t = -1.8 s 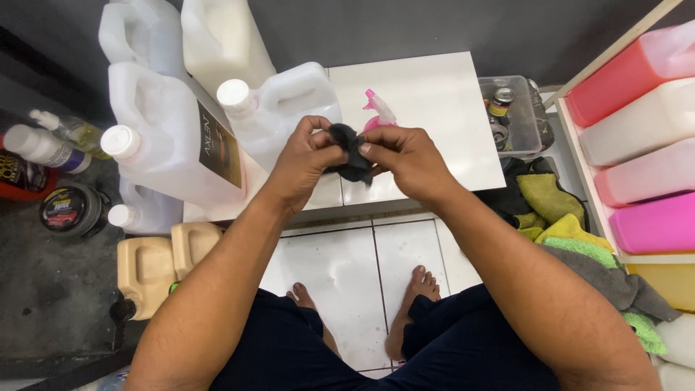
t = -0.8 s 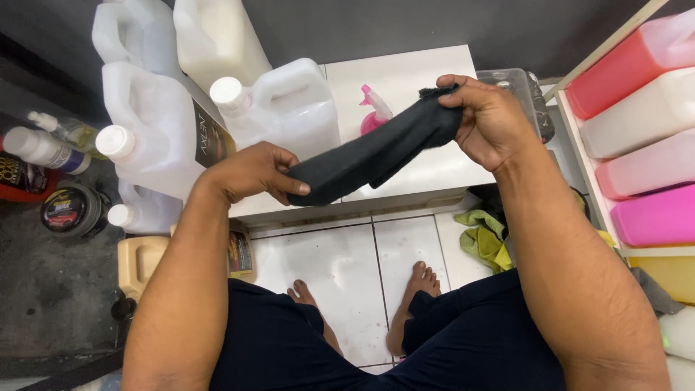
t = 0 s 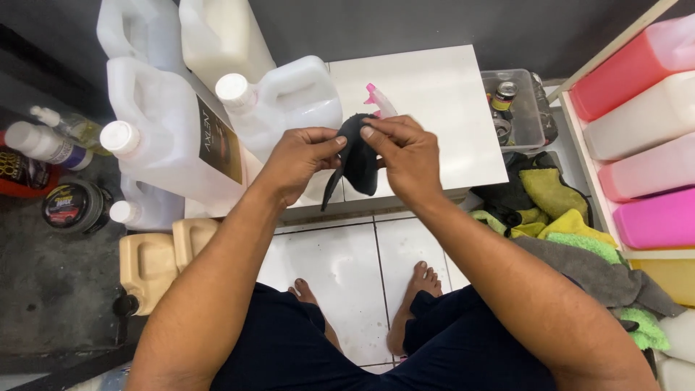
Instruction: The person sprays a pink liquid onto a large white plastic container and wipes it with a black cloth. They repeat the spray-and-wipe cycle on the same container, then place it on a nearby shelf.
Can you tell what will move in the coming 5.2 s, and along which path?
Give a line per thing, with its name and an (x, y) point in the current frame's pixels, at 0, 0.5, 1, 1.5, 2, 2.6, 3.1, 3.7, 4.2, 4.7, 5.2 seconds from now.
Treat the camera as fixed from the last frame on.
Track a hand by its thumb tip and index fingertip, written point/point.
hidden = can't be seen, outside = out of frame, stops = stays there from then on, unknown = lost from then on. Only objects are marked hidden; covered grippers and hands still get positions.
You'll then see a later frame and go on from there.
black cloth: (356, 155) (354, 153) (340, 184) (361, 159) (369, 154) (362, 161) (361, 168) (360, 160) (363, 171) (365, 156) (365, 162)
left hand: (351, 141)/(352, 138) (349, 131)/(356, 131) (323, 137)/(333, 142) (322, 103)/(344, 134) (356, 141)/(340, 94) (350, 167)/(350, 129) (333, 173)/(335, 157) (319, 158)/(327, 128) (331, 162)/(335, 150) (330, 124)/(336, 134) (348, 141)/(340, 132)
right hand: (362, 129)/(366, 116) (364, 151)/(343, 130) (377, 162)/(378, 145) (398, 107)/(386, 117) (383, 129)/(385, 116) (389, 153)/(384, 115) (406, 149)/(397, 140) (404, 151)/(398, 125) (408, 154)/(401, 142) (409, 116)/(399, 109) (389, 155)/(382, 137)

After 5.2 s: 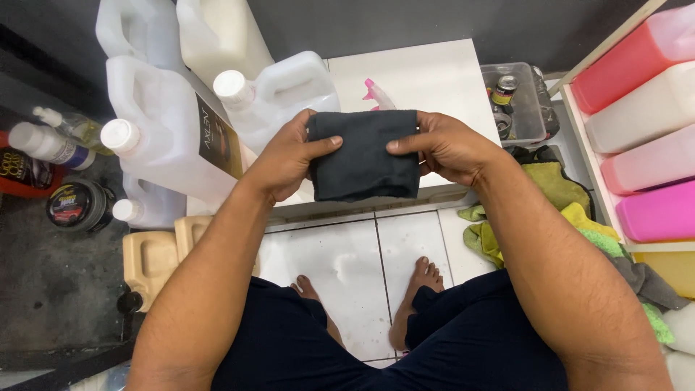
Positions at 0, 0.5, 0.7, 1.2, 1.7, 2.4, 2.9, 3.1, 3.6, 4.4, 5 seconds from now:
black cloth: (364, 155) (346, 154) (344, 131) (380, 116) (353, 94) (324, 104) (324, 96) (323, 113) (327, 121) (353, 96) (355, 142)
translucent white plastic jug: (279, 105) (279, 105) (279, 105) (279, 105) (304, 118) (300, 114) (301, 115) (302, 112) (301, 116) (309, 109) (310, 111)
left hand: (346, 135)/(338, 126) (347, 106)/(342, 130) (336, 119)/(328, 115) (344, 133)/(333, 108) (291, 105)/(260, 82) (292, 103)/(272, 100) stops
right hand: (387, 148)/(380, 131) (350, 176)/(340, 141) (372, 126)/(362, 131) (390, 97)/(377, 109) (359, 101)/(357, 83) (326, 126)/(310, 106) (318, 112)/(313, 86) (320, 130)/(310, 110) (324, 136)/(315, 119) (337, 109)/(360, 81) (356, 140)/(365, 140)

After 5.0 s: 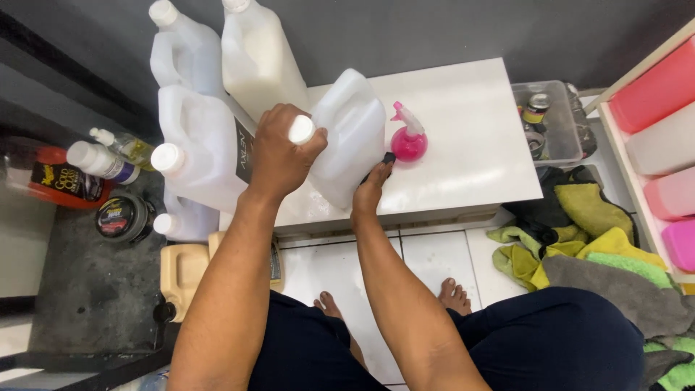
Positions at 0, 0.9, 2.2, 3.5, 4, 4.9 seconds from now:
black cloth: (383, 163) (336, 161) (372, 117) (350, 74) (345, 70) (354, 112)
translucent white plastic jug: (344, 139) (346, 126) (338, 141) (334, 148) (334, 147) (330, 132)
left hand: (323, 130)/(308, 126) (323, 126)/(308, 123) (325, 126)/(307, 124) (329, 129)/(304, 98) (321, 129)/(312, 109) (324, 132)/(320, 114)
right hand: (384, 161)/(393, 160) (310, 190)/(328, 157) (391, 114)/(382, 94) (332, 89)/(323, 85) (333, 86)/(322, 76) (345, 134)/(348, 106)

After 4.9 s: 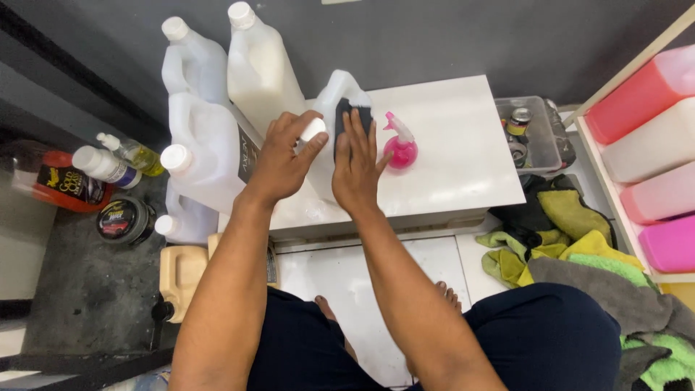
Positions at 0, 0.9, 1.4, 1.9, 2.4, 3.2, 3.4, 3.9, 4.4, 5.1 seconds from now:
black cloth: (352, 117) (355, 159) (352, 131) (359, 145) (366, 163) (359, 126) (363, 154) (341, 146) (321, 156) (370, 139)
translucent white plastic jug: (330, 134) (335, 129) (322, 147) (326, 150) (335, 152) (328, 151) (327, 149) (324, 139) (332, 144) (330, 146)
left hand: (325, 133)/(321, 118) (334, 132)/(319, 122) (339, 135)/(315, 119) (345, 130)/(325, 117) (346, 127)/(327, 117) (346, 130)/(328, 106) (325, 128)/(306, 89) (321, 115)/(308, 119) (320, 118)/(310, 122) (316, 112)/(308, 120)
right hand: (344, 137)/(346, 112) (342, 185)/(351, 156) (361, 140)/(359, 114) (359, 154)/(370, 131) (370, 162)/(374, 153) (357, 151)/(363, 122) (370, 168)/(372, 151) (314, 181)/(323, 151) (288, 191)/(291, 162) (373, 145)/(380, 137)

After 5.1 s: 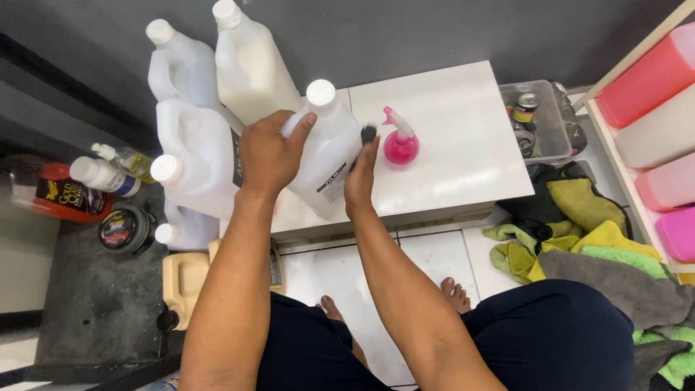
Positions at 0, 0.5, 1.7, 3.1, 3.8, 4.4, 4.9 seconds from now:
black cloth: (367, 138) (347, 175) (352, 157) (316, 90) (343, 86) (341, 99) (314, 95)
translucent white plastic jug: (324, 150) (324, 145) (320, 143) (317, 160) (322, 157) (321, 158) (311, 171)
left hand: (307, 116)/(299, 124) (306, 112)/(292, 127) (298, 107)/(291, 121) (314, 138)/(294, 139) (312, 137)/(298, 137) (307, 141)/(294, 130) (304, 139)/(298, 131)
right hand: (371, 145)/(379, 135) (336, 189)/(351, 172) (345, 166)/(355, 147) (329, 117)/(307, 83) (353, 68)/(343, 71) (339, 73)/(340, 75) (309, 124)/(308, 116)

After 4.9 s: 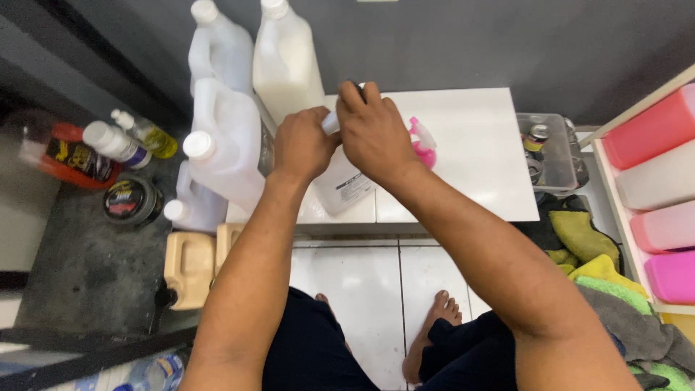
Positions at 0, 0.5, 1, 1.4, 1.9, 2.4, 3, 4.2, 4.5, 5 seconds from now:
black cloth: (358, 92) (398, 113) (383, 131) (368, 103) (369, 85) (389, 153) (390, 167) (352, 155) (352, 147) (374, 153)
translucent white plastic jug: (341, 165) (355, 154) (352, 152) (349, 157) (356, 156) (358, 152) (360, 153) (356, 131) (357, 124) (351, 140)
left hand: (340, 134)/(334, 125) (346, 134)/(335, 121) (345, 133)/(334, 122) (337, 134)/(326, 136) (352, 136)/(339, 133) (350, 135)/(340, 120) (350, 136)/(340, 122) (346, 117)/(338, 104) (345, 114)/(335, 101) (345, 113)/(353, 99)
right hand: (349, 120)/(348, 112) (405, 125)/(398, 117) (398, 128)/(393, 126) (379, 92)/(376, 81) (367, 60)/(354, 81) (404, 149)/(401, 149) (398, 156)/(383, 158) (347, 166)/(345, 157) (338, 162)/(335, 147) (372, 164)/(376, 145)

